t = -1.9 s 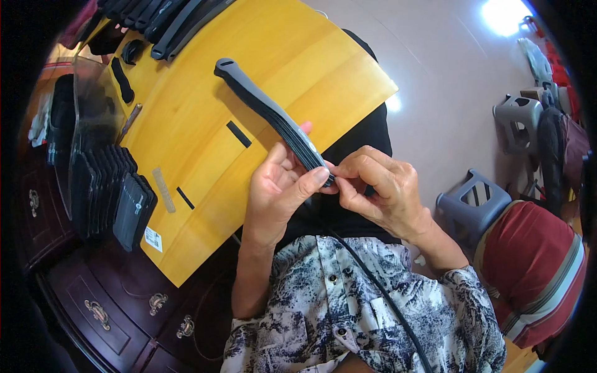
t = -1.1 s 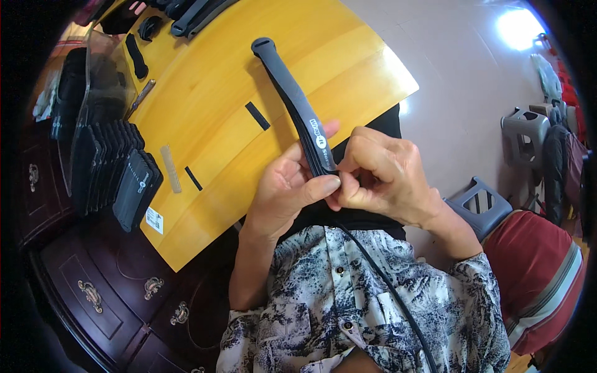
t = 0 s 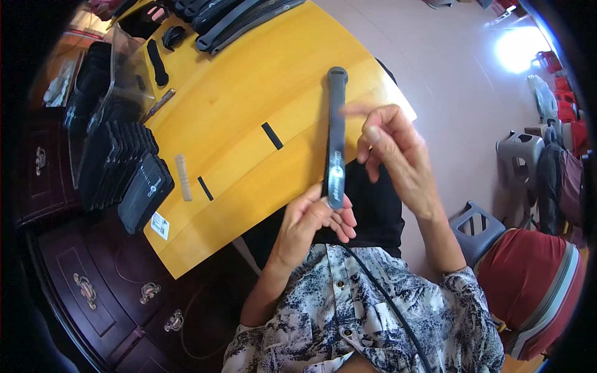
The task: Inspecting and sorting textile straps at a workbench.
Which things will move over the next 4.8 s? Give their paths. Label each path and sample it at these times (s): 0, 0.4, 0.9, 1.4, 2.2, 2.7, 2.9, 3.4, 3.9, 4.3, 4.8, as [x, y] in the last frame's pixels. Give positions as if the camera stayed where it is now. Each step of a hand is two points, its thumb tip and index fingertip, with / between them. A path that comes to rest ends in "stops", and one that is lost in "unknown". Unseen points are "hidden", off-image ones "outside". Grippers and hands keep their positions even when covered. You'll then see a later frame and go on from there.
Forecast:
stack of black straps: [335, 140] [317, 122] [334, 124] [349, 136] [321, 138] [315, 144] [316, 144] [325, 149] [360, 155] [368, 158] [367, 159]
black strap with white logo: [337, 135] [317, 119] [334, 122] [354, 110] [345, 5] [288, 41] [282, 40] [276, 38] stops
left hand: [329, 193]/[345, 203] [323, 179]/[345, 183] [314, 168]/[338, 154] [337, 173]/[349, 152] [300, 189]/[309, 171] [289, 188]/[300, 170] [290, 188]/[305, 168] [297, 184]/[314, 166] [356, 204]/[363, 199] [382, 204]/[380, 200] [390, 206]/[383, 200]
right hand: [367, 135]/[363, 124] [334, 185]/[321, 171] [329, 185]/[317, 158] [367, 74]/[348, 84] outside [243, 66]/[247, 56] [238, 71]/[243, 58] [256, 68]/[251, 48] [370, 223]/[377, 208] [391, 227]/[396, 217] [397, 224]/[402, 218]

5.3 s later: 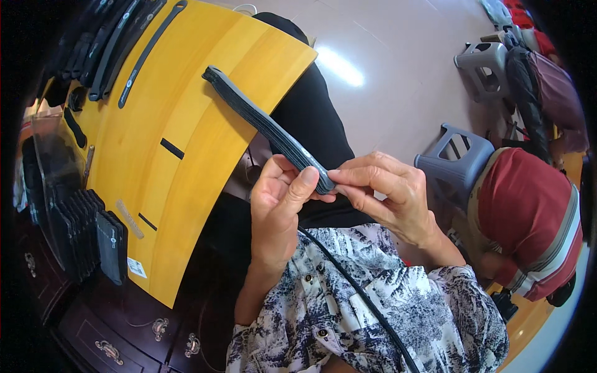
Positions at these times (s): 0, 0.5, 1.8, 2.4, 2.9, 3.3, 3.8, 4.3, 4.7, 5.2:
stack of black straps: [268, 128] [262, 136] [254, 138] [255, 132] [295, 144] [280, 129] [307, 121] [263, 155] [245, 149] [243, 151]
black strap with white logo: hidden hidden hidden hidden [317, 164] [281, 134] [307, 132] outside [198, 23] [179, 52]
left hand: [312, 168]/[309, 163] [301, 176]/[301, 171] [300, 184]/[297, 173] [308, 207]/[297, 178] [305, 215]/[318, 216] [283, 193]/[305, 196] [285, 197]/[307, 214] [251, 215]/[269, 231] [234, 209]/[256, 213] [234, 212]/[253, 197]
right hand: [344, 192]/[340, 176] [339, 199]/[330, 182] [329, 199]/[334, 193] [318, 209]/[329, 205] [354, 128]/[357, 127] [312, 229]/[282, 173] [303, 153]/[286, 149] outside [197, 26]/[183, 20] [159, 87]/[157, 74]

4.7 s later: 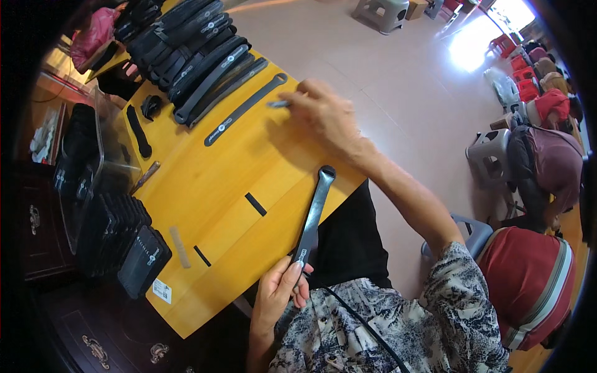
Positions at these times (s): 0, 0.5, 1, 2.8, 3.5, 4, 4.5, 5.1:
stack of black straps: [312, 220] [312, 221] [316, 230] [221, 247] [233, 252] [228, 253] [233, 266] [228, 260]
black strap with white logo: [297, 103] [271, 118] stops
black strap with white logo: hidden hidden hidden hidden hidden hidden [233, 271] [228, 260]
left hand: [296, 264]/[309, 271] [296, 267]/[309, 258] [298, 262]/[317, 250] [270, 273]/[258, 265] [278, 293]/[260, 264] [264, 293]/[264, 278] [265, 302]/[272, 291] [253, 293]/[248, 269]
right hand: [298, 107]/[288, 95] [246, 142]/[245, 129] [288, 157]/[284, 141] [293, 280]/[291, 275] [283, 287]/[291, 286] [279, 307]/[271, 289] [255, 281]/[249, 277] [265, 313]/[240, 296]

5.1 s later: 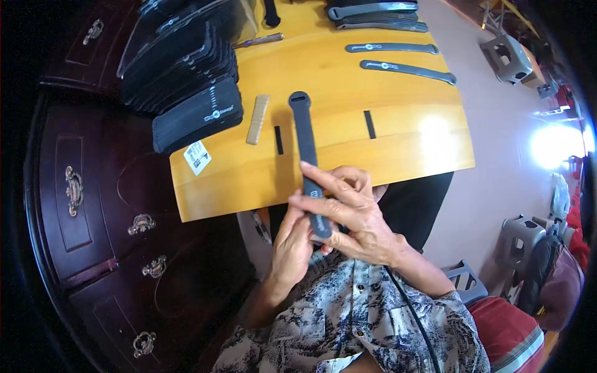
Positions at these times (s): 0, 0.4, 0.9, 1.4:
stack of black straps: [308, 160] [306, 156] [410, 217] [403, 226]
black strap with white logo: [308, 160] [306, 156] [503, 150] [519, 147]
left hand: [307, 210]/[314, 184] [288, 215]/[296, 194] [387, 260]/[393, 246] [375, 259]/[382, 250]
right hand: [313, 237]/[300, 203] [304, 224]/[303, 211] [531, 126]/[511, 109] [551, 142]/[539, 132]

